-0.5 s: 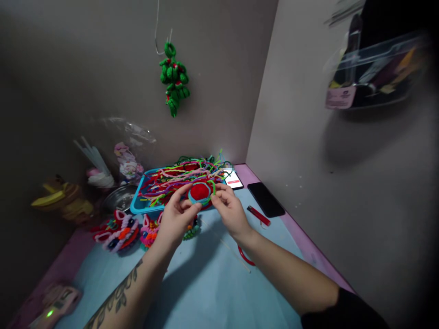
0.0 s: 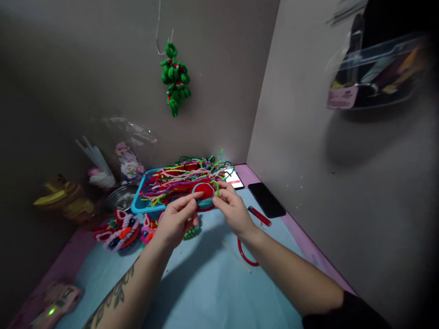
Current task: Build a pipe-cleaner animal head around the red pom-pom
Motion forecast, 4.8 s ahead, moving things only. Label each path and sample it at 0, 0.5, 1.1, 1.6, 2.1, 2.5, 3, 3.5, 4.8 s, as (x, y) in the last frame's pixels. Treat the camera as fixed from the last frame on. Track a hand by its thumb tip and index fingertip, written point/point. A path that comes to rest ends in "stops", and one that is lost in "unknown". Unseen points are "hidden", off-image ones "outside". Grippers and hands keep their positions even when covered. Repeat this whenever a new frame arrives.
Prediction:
red pom-pom head with light blue trim: (203, 195) (203, 195) (205, 189) (197, 198) (194, 198) (168, 191) (163, 195) (169, 201) (168, 201)
bright green pipe cleaner: (216, 188) (217, 189) (218, 182) (211, 187) (205, 188) (180, 180) (178, 188) (185, 194) (180, 200)
left hand: (198, 200)/(203, 194) (202, 207)/(200, 197) (196, 199)/(188, 188) (204, 209)/(196, 184) (203, 209)/(197, 186) (179, 198)/(171, 177) (170, 206)/(171, 179) (172, 215)/(178, 185) (172, 213)/(177, 184)
right hand: (212, 197)/(212, 203) (211, 198)/(214, 206) (216, 196)/(214, 200) (211, 203)/(209, 206) (206, 200)/(207, 205) (181, 191)/(185, 198) (190, 185)/(188, 181) (194, 189)/(188, 192) (179, 198)/(185, 206)

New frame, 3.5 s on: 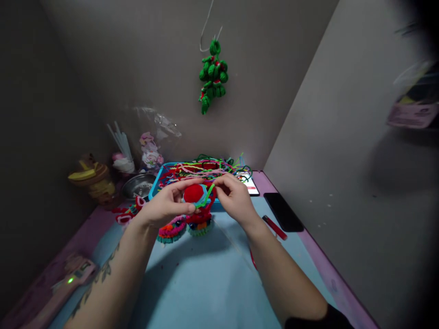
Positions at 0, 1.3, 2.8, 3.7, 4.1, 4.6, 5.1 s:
red pom-pom head with light blue trim: (195, 195) (193, 194) (191, 185) (199, 188) stops
bright green pipe cleaner: (209, 191) (204, 196) (201, 186) (212, 197) (210, 196) (212, 195) (219, 204)
left hand: (198, 209)/(204, 180) (199, 207)/(202, 179) (198, 195)/(195, 171) (209, 200)/(203, 174) (210, 200)/(203, 174) (209, 200)/(201, 172) (211, 204)/(205, 176)
right hand: (218, 187)/(212, 189) (204, 194)/(208, 202) (199, 201)/(202, 207) (213, 191)/(212, 188) (217, 192)/(209, 186) (217, 190)/(211, 186) (214, 194)/(213, 194)

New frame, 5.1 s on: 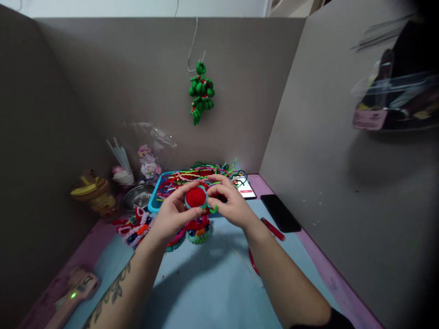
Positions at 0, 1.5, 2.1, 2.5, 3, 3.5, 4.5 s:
bright green pipe cleaner: (213, 209) (218, 203) (213, 180) (213, 180) (213, 183) (216, 183) (221, 195)
left hand: (204, 210)/(199, 184) (199, 206)/(196, 183) (193, 195)/(185, 181) (195, 196)/(183, 188) (197, 198)/(186, 189) (200, 202)/(191, 191) (201, 201)/(199, 191)
right hand: (208, 200)/(207, 200) (231, 188)/(216, 202) (207, 193)/(206, 196) (208, 194)/(204, 195) (204, 195)/(206, 200) (207, 195)/(208, 201) (210, 205)/(209, 208)

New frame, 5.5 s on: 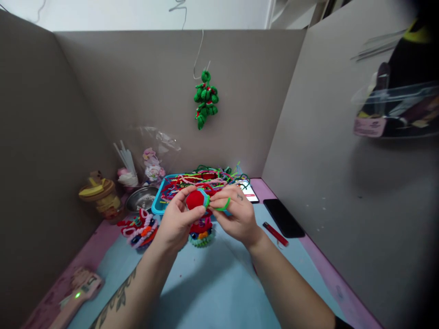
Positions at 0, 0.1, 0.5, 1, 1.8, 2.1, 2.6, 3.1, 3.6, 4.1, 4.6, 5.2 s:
red pom-pom head with light blue trim: (197, 200) (196, 200) (195, 200) (196, 200) (197, 203) (199, 206) (199, 205) (200, 206) (204, 211) (209, 194) (206, 192) (207, 206)
bright green pipe cleaner: (224, 207) (224, 208) (225, 200) (226, 196) (212, 188) (211, 190) (208, 191) (207, 194) (209, 201) (214, 183) (213, 190) (211, 197)
left hand: (208, 207)/(196, 189) (207, 207)/(194, 189) (207, 208)/(195, 189) (207, 211)/(196, 189) (208, 217)/(201, 192) (208, 218)/(203, 196) (205, 217)/(203, 194) (205, 218)/(202, 193) (207, 225)/(204, 200) (197, 201)/(189, 188) (205, 200)/(192, 185) (209, 209)/(206, 191)
right hand: (213, 208)/(209, 210) (212, 208)/(209, 211) (210, 203)/(208, 198) (209, 204)/(209, 201) (208, 203)/(210, 207) (207, 204)/(215, 210) (210, 201)/(213, 207) (212, 198)/(212, 202) (212, 203)/(211, 202) (218, 193)/(220, 200) unknown

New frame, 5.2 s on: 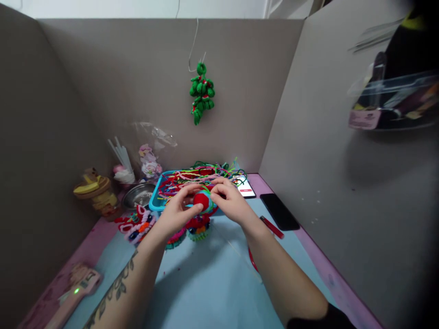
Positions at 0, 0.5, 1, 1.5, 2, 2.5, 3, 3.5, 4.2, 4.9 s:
red pom-pom head with light blue trim: (203, 201) (193, 191) (195, 196) (199, 197) (200, 200) (196, 194) (198, 199) (197, 204) (198, 212) (196, 207)
bright green pipe cleaner: (207, 193) (197, 183) (195, 188) (199, 192) (199, 199) (199, 184) (201, 189) (197, 192) (200, 201) (200, 197)
left hand: (205, 204)/(202, 187) (198, 194)/(186, 177) (202, 201)/(184, 180) (203, 206)/(190, 185) (204, 209)/(193, 188) (201, 201)/(183, 172) (205, 206)/(190, 173) (203, 208)/(194, 178) (200, 214)/(199, 181) (201, 211)/(196, 179)
right hand: (212, 194)/(212, 199) (212, 190)/(209, 192) stops

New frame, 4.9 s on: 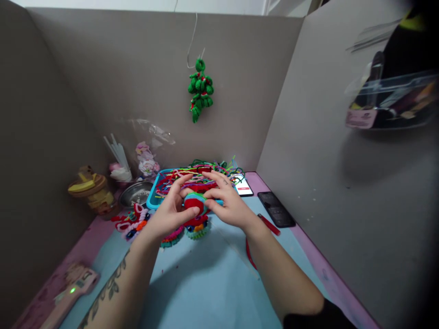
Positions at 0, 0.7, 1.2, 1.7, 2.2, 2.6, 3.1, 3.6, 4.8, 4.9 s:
red pom-pom head with light blue trim: (195, 205) (192, 197) (192, 195) (192, 195) (191, 194) (193, 198) (194, 199) stops
bright green pipe cleaner: (198, 196) (195, 188) (197, 192) (195, 193) (204, 192) (198, 192) (201, 193) (209, 194) stops
left hand: (200, 209)/(194, 177) (195, 198)/(189, 176) (197, 197)/(193, 181) (198, 197)/(194, 182) (199, 197)/(193, 179) (197, 194)/(192, 181) (196, 194)/(192, 181) (198, 195)/(195, 183) stops
right hand: (206, 201)/(203, 203) (207, 193)/(202, 192) (204, 194)/(197, 196) (205, 196)/(203, 197) (204, 193)/(200, 190) (205, 193)/(199, 195) (208, 194)/(202, 193) (203, 197)/(207, 186) (204, 193)/(204, 189) (203, 194)/(203, 190)

